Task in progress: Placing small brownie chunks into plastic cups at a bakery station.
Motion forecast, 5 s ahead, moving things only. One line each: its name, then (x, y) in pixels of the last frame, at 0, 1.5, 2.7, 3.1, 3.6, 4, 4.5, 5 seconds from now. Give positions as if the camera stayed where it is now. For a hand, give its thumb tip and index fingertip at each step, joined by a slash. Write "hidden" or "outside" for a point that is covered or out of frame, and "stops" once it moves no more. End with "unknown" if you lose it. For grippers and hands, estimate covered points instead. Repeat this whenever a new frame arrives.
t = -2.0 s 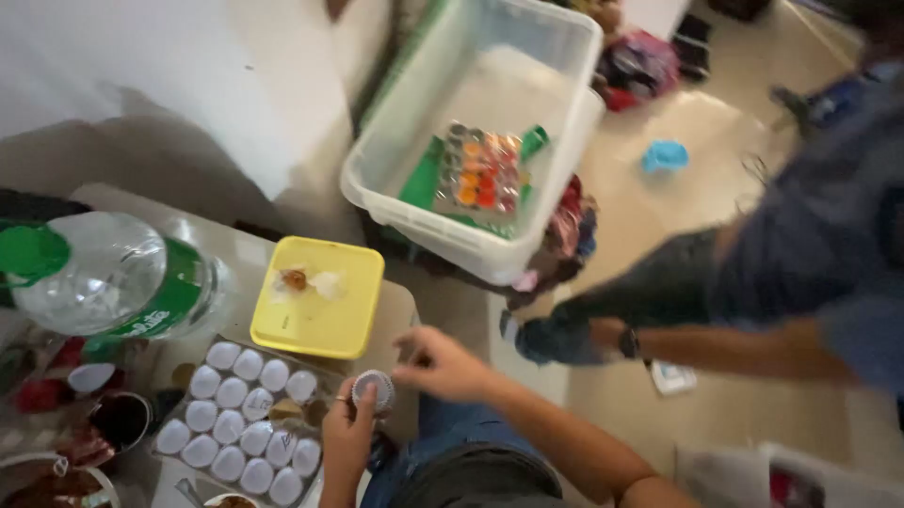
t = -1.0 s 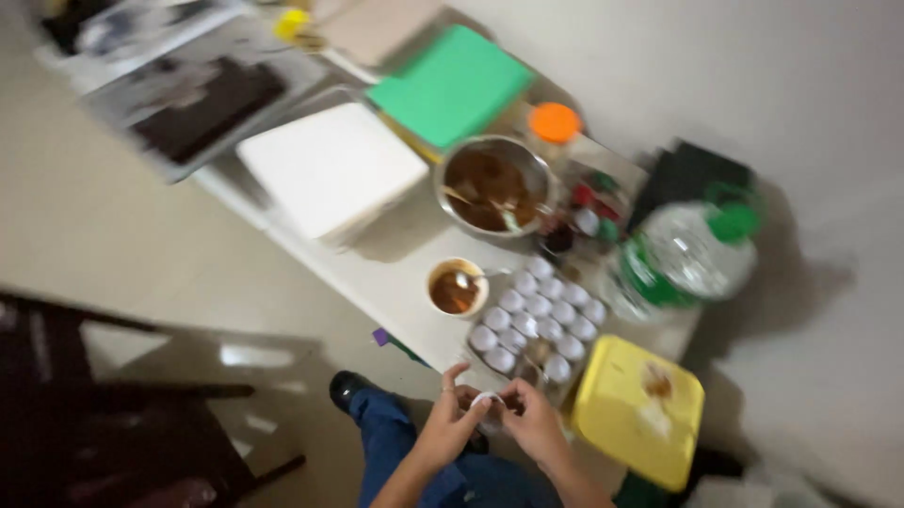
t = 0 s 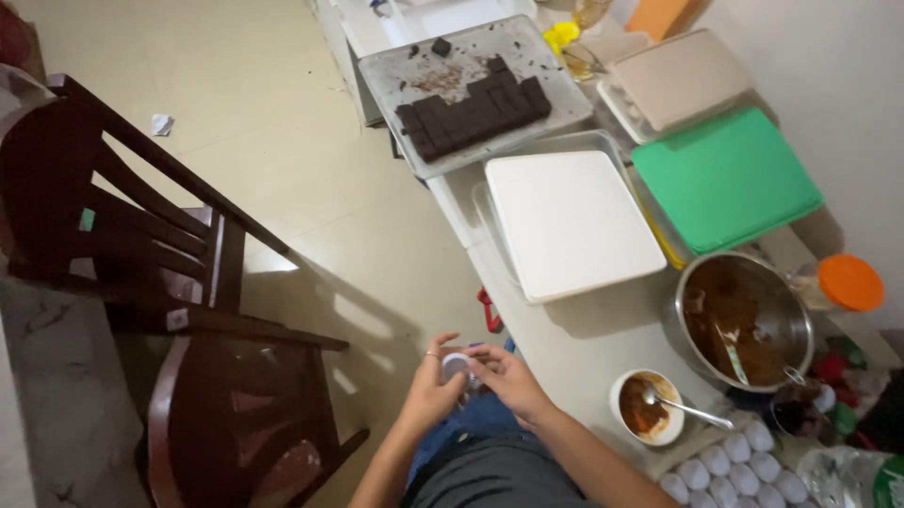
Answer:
stack of white paper cups: (456, 370) (325, 62) (342, 42) (341, 42) (339, 40) (335, 54) stops
small white paper cup: hidden hidden hidden hidden hidden hidden (400, 30) (408, 2)
left hand: (461, 372)/(454, 334) (323, 29)/(335, 44) (349, 27)/(362, 40) (346, 37)/(357, 46) (338, 18)/(351, 35) (337, 35)/(350, 46) (338, 36)/(347, 50) (337, 43)/(347, 55)
right hand: (473, 363)/(465, 356) (338, 68)/(348, 69) (358, 40)/(366, 37) (362, 39)/(369, 37) (391, 62)/(413, 49) (345, 58)/(359, 60) (410, 68)/(425, 67) (365, 56)/(380, 57)

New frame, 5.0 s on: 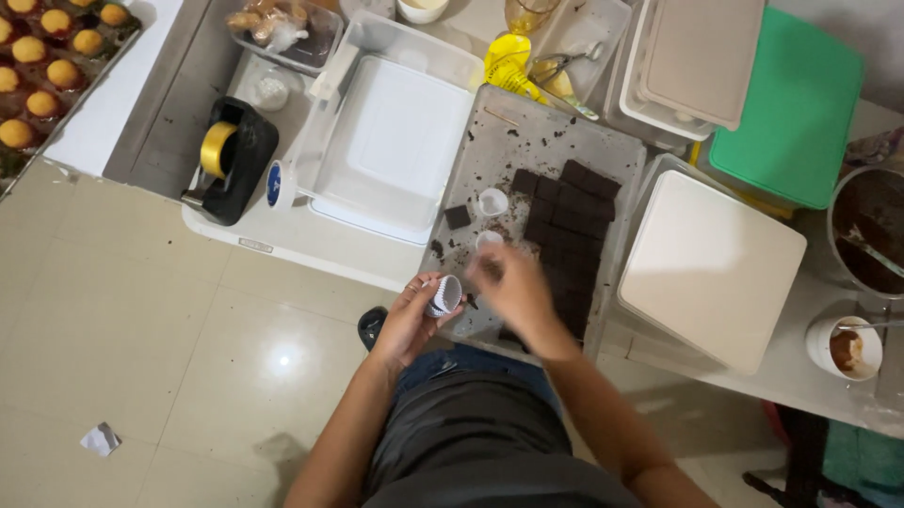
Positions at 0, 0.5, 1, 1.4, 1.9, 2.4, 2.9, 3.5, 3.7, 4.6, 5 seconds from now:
stack of white paper cups: (445, 295) (459, 300) (443, 299) (438, 307) (472, 308) (446, 306) (436, 307) (440, 306) (453, 310) stops
left hand: (432, 283)/(442, 278) (447, 288)/(455, 281) (431, 288)/(438, 283) (426, 294)/(435, 289) (462, 295)/(468, 289) (434, 294)/(442, 289) (424, 295)/(431, 289) (429, 294)/(436, 289) (441, 297)/(448, 289) (435, 296)/(444, 293) (449, 300)/(457, 296)
right hand: (473, 270)/(481, 254) (472, 291)/(478, 278) (523, 218)/(530, 215) (492, 246)/(501, 233) (484, 298)/(486, 290) (515, 241)/(518, 237) (490, 245)/(491, 224) (485, 242)/(502, 232) (464, 299)/(477, 279) (485, 299)/(476, 289) (482, 305)/(476, 298)

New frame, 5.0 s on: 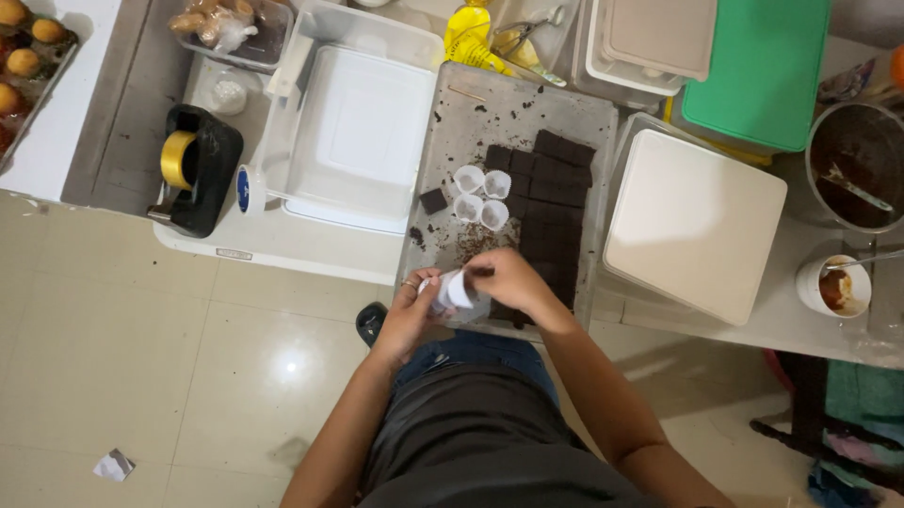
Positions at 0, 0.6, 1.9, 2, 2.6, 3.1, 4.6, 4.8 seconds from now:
stack of white paper cups: (441, 291) (415, 293) (436, 292) (436, 292) (438, 292) (406, 280) (430, 286) (431, 291)
small white paper cup: hidden hidden hidden hidden hidden (453, 273) (462, 255) (462, 255)
left hand: (434, 280)/(443, 275) (420, 280)/(421, 271) (425, 280)/(437, 273) (425, 280)/(437, 273) (430, 280)/(440, 272) (394, 270)/(403, 264) (419, 277)/(427, 268) (420, 281)/(429, 274)
right hand: (469, 282)/(463, 275) (475, 240)/(474, 232) (500, 240)/(510, 237) (499, 235)/(511, 230) (451, 279)/(450, 268) (458, 265)/(463, 252) (485, 275)/(495, 249) (490, 270)/(501, 240)

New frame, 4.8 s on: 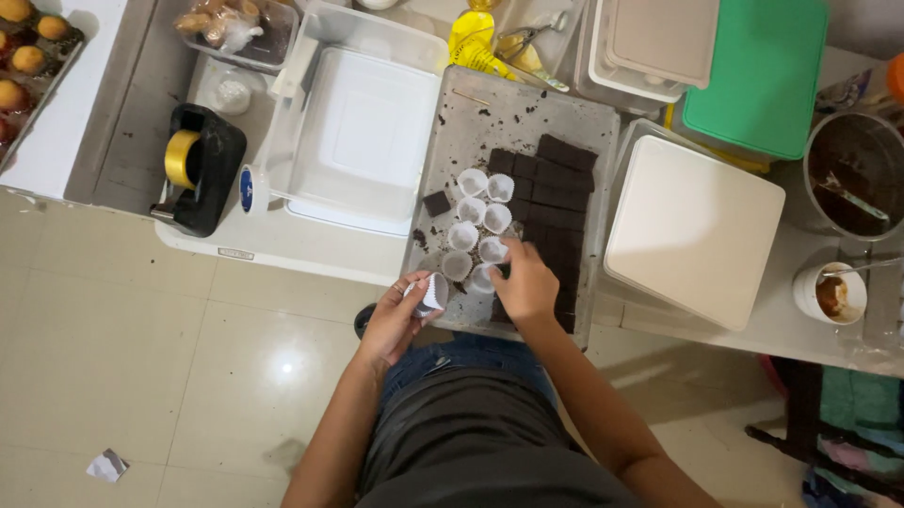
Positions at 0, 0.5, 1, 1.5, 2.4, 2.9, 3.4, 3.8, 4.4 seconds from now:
stack of white paper cups: (431, 294) (443, 302) (418, 294) (436, 295) (411, 294) (452, 303) (422, 296) (433, 311) (421, 292)
left hand: (420, 283)/(429, 276) (441, 289)/(450, 283) (413, 282)/(422, 276) (430, 279)/(441, 277) (410, 278)/(419, 273) (450, 300)/(461, 283) (430, 285)/(430, 270) (445, 303)/(440, 283) (427, 282)/(431, 265)
right hand: (490, 274)/(502, 244) (454, 291)/(457, 269) (482, 281)/(476, 263) (475, 300)/(467, 286) (473, 303)/(462, 285) (470, 290)/(471, 279) (492, 292)/(498, 288) (493, 291)/(503, 276) (492, 291)/(495, 290)

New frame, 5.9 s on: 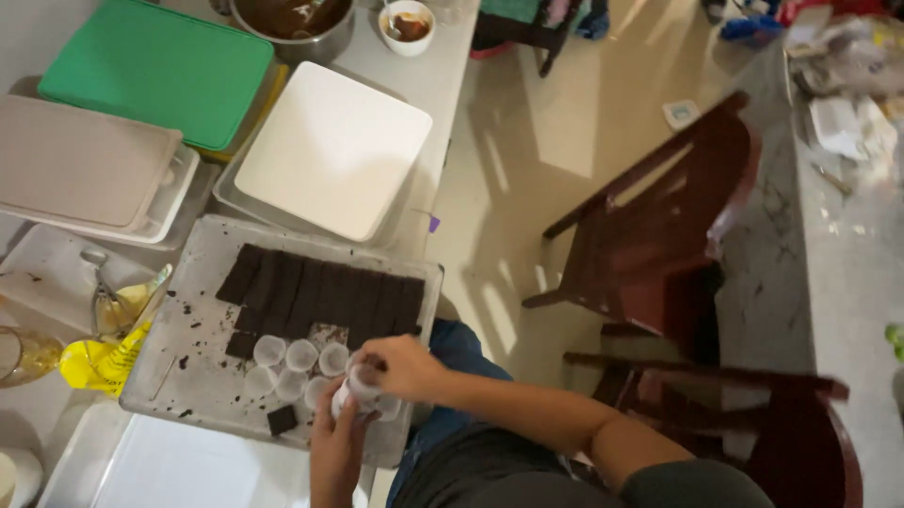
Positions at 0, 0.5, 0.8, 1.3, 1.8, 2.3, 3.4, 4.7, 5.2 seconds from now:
stack of white paper cups: (350, 395) (365, 398) (362, 406) (360, 416) (310, 473) (301, 505) (354, 422) (324, 472) (321, 449)
small white paper cup: hidden hidden (387, 385) (381, 394) (347, 407) (376, 429) stops
left hand: (348, 394)/(349, 376) (361, 390)/(365, 373) (366, 401)/(360, 379) (367, 412)/(362, 392) (302, 481)/(293, 461) outside/(285, 494) (356, 419)/(352, 398) (336, 456)/(316, 455) (326, 429)/(319, 437)
right hand: (359, 374)/(359, 363) (391, 367)/(395, 355) (391, 373)/(393, 360) (377, 389)/(378, 375) (341, 394)/(336, 390) (352, 418)/(347, 412) (354, 409)/(359, 392) (336, 424)/(331, 420) (346, 395)/(335, 389)

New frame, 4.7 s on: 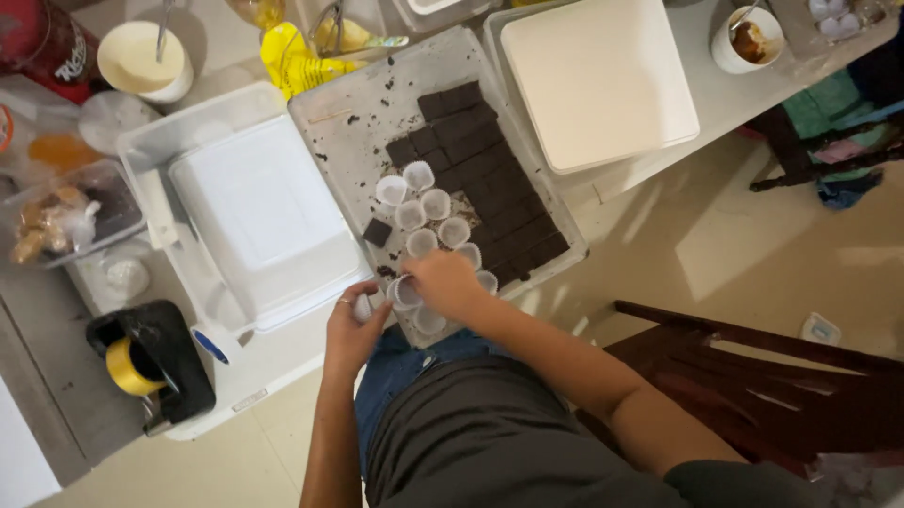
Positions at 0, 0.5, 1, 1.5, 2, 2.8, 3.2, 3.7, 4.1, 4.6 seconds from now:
stack of white paper cups: (370, 303) (380, 286) (379, 281) (382, 293) (394, 296) (344, 309) (357, 302) (382, 289) (357, 297) (347, 317)
left hand: (388, 303)/(375, 287) (396, 278)/(385, 277) (400, 277)/(387, 275) (403, 292)/(393, 278) (405, 295)/(400, 272) (346, 308)/(338, 288) (362, 301)/(354, 280) (391, 286)/(385, 270) (362, 293)/(354, 279) (347, 316)/(339, 301)
right hand: (410, 283)/(408, 277) (442, 273)/(438, 261) (486, 274)/(486, 262) (471, 269)/(469, 256) (434, 272)/(425, 260) (386, 254)/(371, 241) (398, 246)/(383, 227) (397, 265)/(392, 254) (378, 226)/(377, 217) (393, 223)/(389, 219)

